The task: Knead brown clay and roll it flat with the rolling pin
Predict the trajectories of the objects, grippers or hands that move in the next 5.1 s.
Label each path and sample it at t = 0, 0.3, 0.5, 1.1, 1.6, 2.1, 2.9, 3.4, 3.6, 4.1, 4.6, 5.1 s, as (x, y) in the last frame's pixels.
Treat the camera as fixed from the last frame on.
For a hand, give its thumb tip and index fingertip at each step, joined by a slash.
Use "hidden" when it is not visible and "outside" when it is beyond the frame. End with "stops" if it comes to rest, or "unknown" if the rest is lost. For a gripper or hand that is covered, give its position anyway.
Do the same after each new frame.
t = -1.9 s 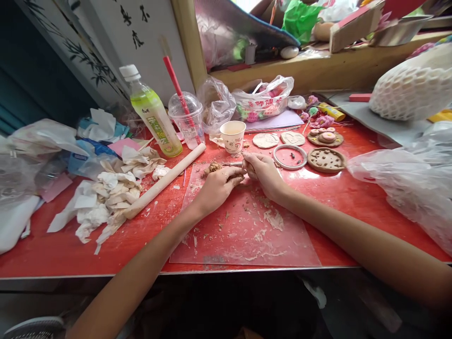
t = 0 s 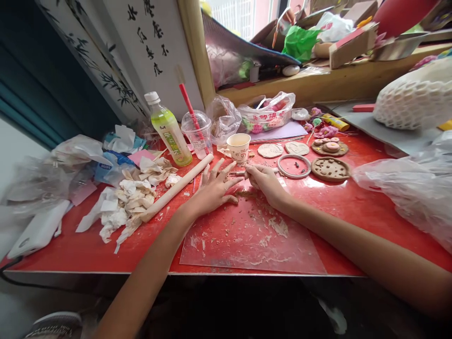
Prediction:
slim metal clay knife: (239, 173) (240, 173) (244, 175) (261, 173) (261, 173) (253, 174) (242, 176) (239, 175) stops
left hand: (239, 199)/(245, 181) (239, 197)/(243, 180) (239, 210)/(241, 189) (249, 214)/(245, 198) (244, 207)/(242, 191) (243, 198)/(239, 192) (243, 192)/(240, 195) (241, 190)/(240, 193) (249, 195)/(243, 199) (219, 166)/(220, 168) (219, 176)/(224, 173) (219, 174)/(224, 177)
right hand: (246, 166)/(249, 179) (249, 165)/(251, 177) (255, 165)/(247, 169) (244, 165)/(229, 164) (248, 166)/(227, 161) (256, 160)/(233, 154) (257, 160)/(250, 159) (254, 161)/(248, 161) (254, 160)/(249, 160) (255, 161)/(249, 162) (253, 163)/(248, 163) (252, 164)/(247, 164)

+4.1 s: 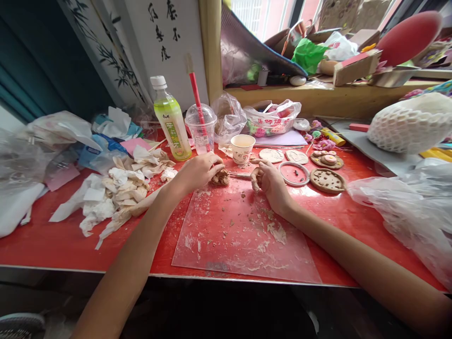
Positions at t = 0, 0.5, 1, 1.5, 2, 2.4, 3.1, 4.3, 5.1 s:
brown clay lump: (220, 177) (220, 178) (221, 179) (222, 176) (219, 177) (220, 157) (232, 192) stops
left hand: (222, 165)/(222, 167) (221, 175)/(226, 172) (220, 173)/(225, 176) (214, 174)/(221, 176) (225, 186)/(225, 181) (226, 173)/(230, 159) (207, 176)/(209, 176) (210, 171)/(214, 172) (238, 182)/(243, 183)
right hand: (260, 164)/(254, 164) (259, 166)/(253, 165) (257, 167)/(252, 166) (255, 169)/(251, 168) (255, 169)/(251, 169) (253, 169)/(249, 170) (252, 171)/(248, 173) (249, 173)/(246, 179) (249, 174)/(247, 181)

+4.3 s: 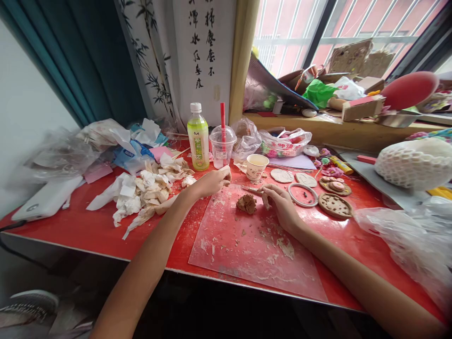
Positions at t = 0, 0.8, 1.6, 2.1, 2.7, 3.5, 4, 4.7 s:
left hand: (227, 183)/(231, 184) (254, 196)/(258, 196) (248, 192)/(252, 196) (246, 190)/(248, 194) (248, 191)/(249, 192) (248, 192)/(248, 193) (252, 195)/(254, 197) (252, 193)/(254, 197)

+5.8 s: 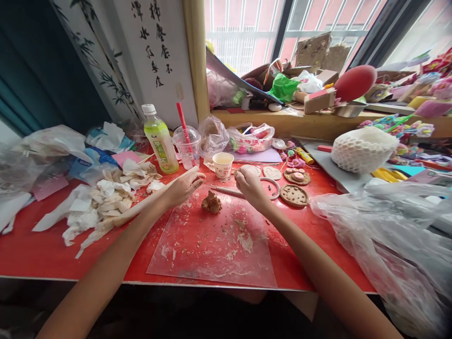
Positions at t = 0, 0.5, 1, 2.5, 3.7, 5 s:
left hand: (204, 181)/(206, 179) (201, 185)/(196, 187) (204, 188)/(207, 190) (209, 220)/(209, 222) (238, 226)/(240, 226) (234, 206)/(223, 212)
right hand: (236, 172)/(240, 181) (227, 185)/(235, 192) (231, 190)/(231, 196) (233, 222)/(235, 216) (229, 185)/(241, 197) (232, 188)/(237, 200)

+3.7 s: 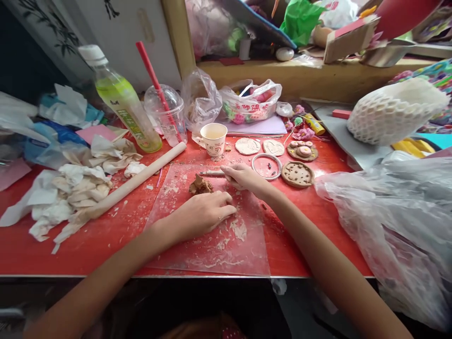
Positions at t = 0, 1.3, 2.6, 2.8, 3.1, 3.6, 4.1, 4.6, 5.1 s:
paper cup of water: (214, 139) (214, 139) (213, 140) (213, 140) (215, 140) (228, 163) (230, 168) (229, 170) (228, 172)
left hand: (229, 215)/(232, 214) (224, 195)/(212, 201) (197, 198)/(196, 168) (195, 196)/(194, 168) (194, 198)/(195, 172) (194, 196)/(198, 175) (197, 196)/(199, 177) (186, 181)/(195, 176) (183, 177)/(192, 178)
right hand: (220, 167)/(233, 181) (223, 171)/(229, 185) (205, 152)/(215, 129) (204, 150)/(210, 128) (204, 148)/(211, 128) (215, 175)/(221, 149) (218, 182)/(221, 159) stops

